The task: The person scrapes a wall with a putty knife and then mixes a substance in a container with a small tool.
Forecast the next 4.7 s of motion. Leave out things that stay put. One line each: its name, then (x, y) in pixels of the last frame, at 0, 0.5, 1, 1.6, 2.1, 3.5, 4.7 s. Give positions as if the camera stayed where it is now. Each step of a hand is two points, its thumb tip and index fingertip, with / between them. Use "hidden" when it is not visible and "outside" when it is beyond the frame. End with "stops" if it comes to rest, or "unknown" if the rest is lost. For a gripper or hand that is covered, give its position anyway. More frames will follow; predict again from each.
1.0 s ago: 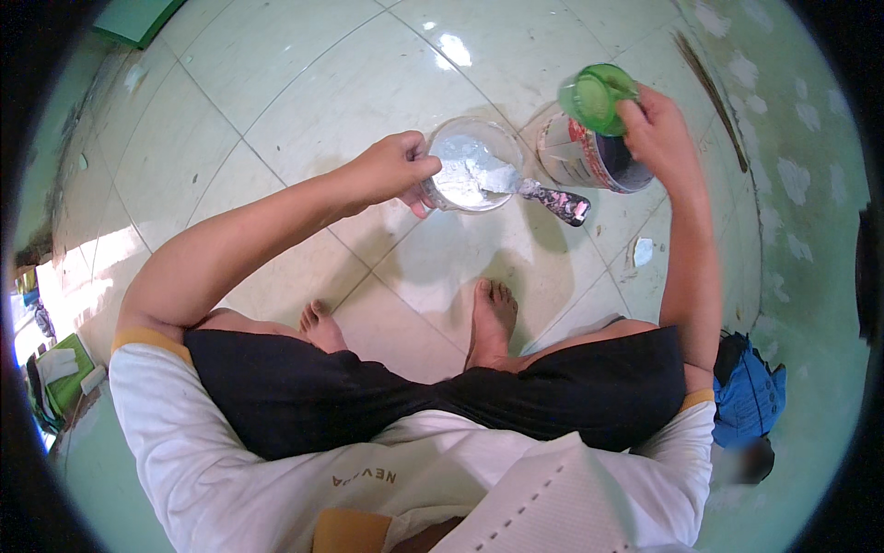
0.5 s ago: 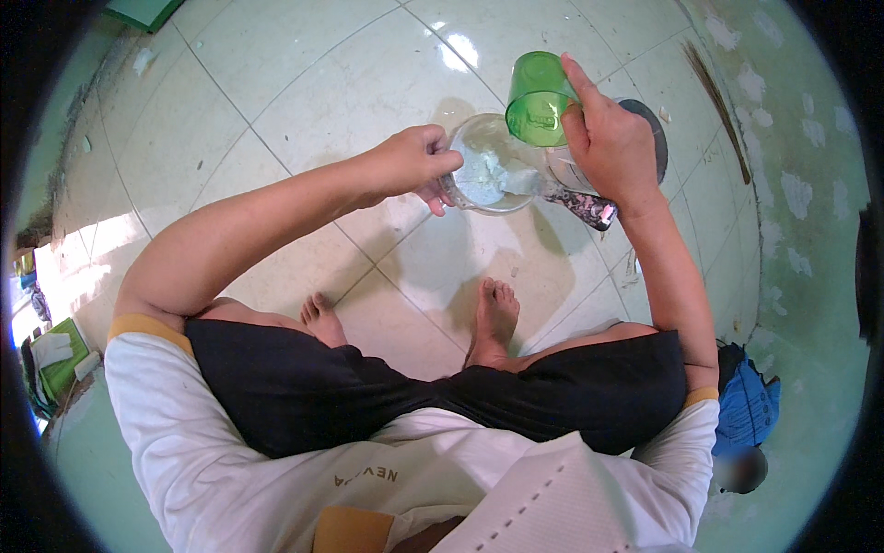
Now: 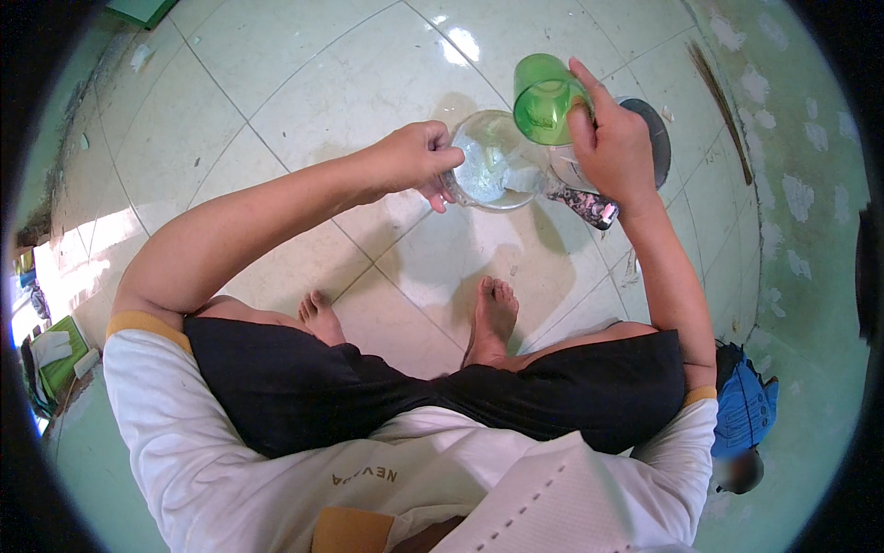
clear plastic container of white paste: (493, 160) (478, 153) (461, 129) (474, 46) (474, 84) (523, 93) (527, 107)
putty knife with black and pink handle: (569, 198) (538, 180) (533, 143) (733, 63) (718, 93) (753, 110) (758, 123)
green plastic cup: (550, 100) (652, 152) hidden hidden hidden hidden hidden
left hand: (460, 158)/(451, 164) (444, 155)/(431, 155) (425, 138)/(416, 144) (392, 75)/(387, 88) (402, 93)/(408, 109) (439, 92)/(430, 124) (446, 103)/(430, 132)
right hand: (575, 111)/(574, 70) (670, 156)/(674, 160) (666, 132)/(670, 121) (734, 68)/(712, 49) (722, 118)/(699, 87) (747, 121)/(720, 96) (740, 145)/(713, 108)

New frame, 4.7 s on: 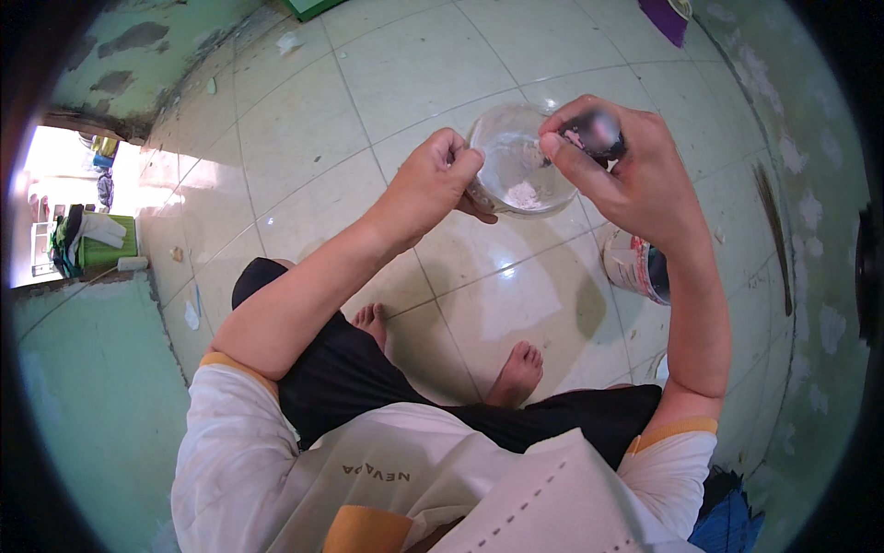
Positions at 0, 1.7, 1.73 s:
clear plastic container of white paste: (521, 160) (505, 178) (505, 176)
putty knife with black and pink handle: (583, 140) (560, 139) (561, 138)

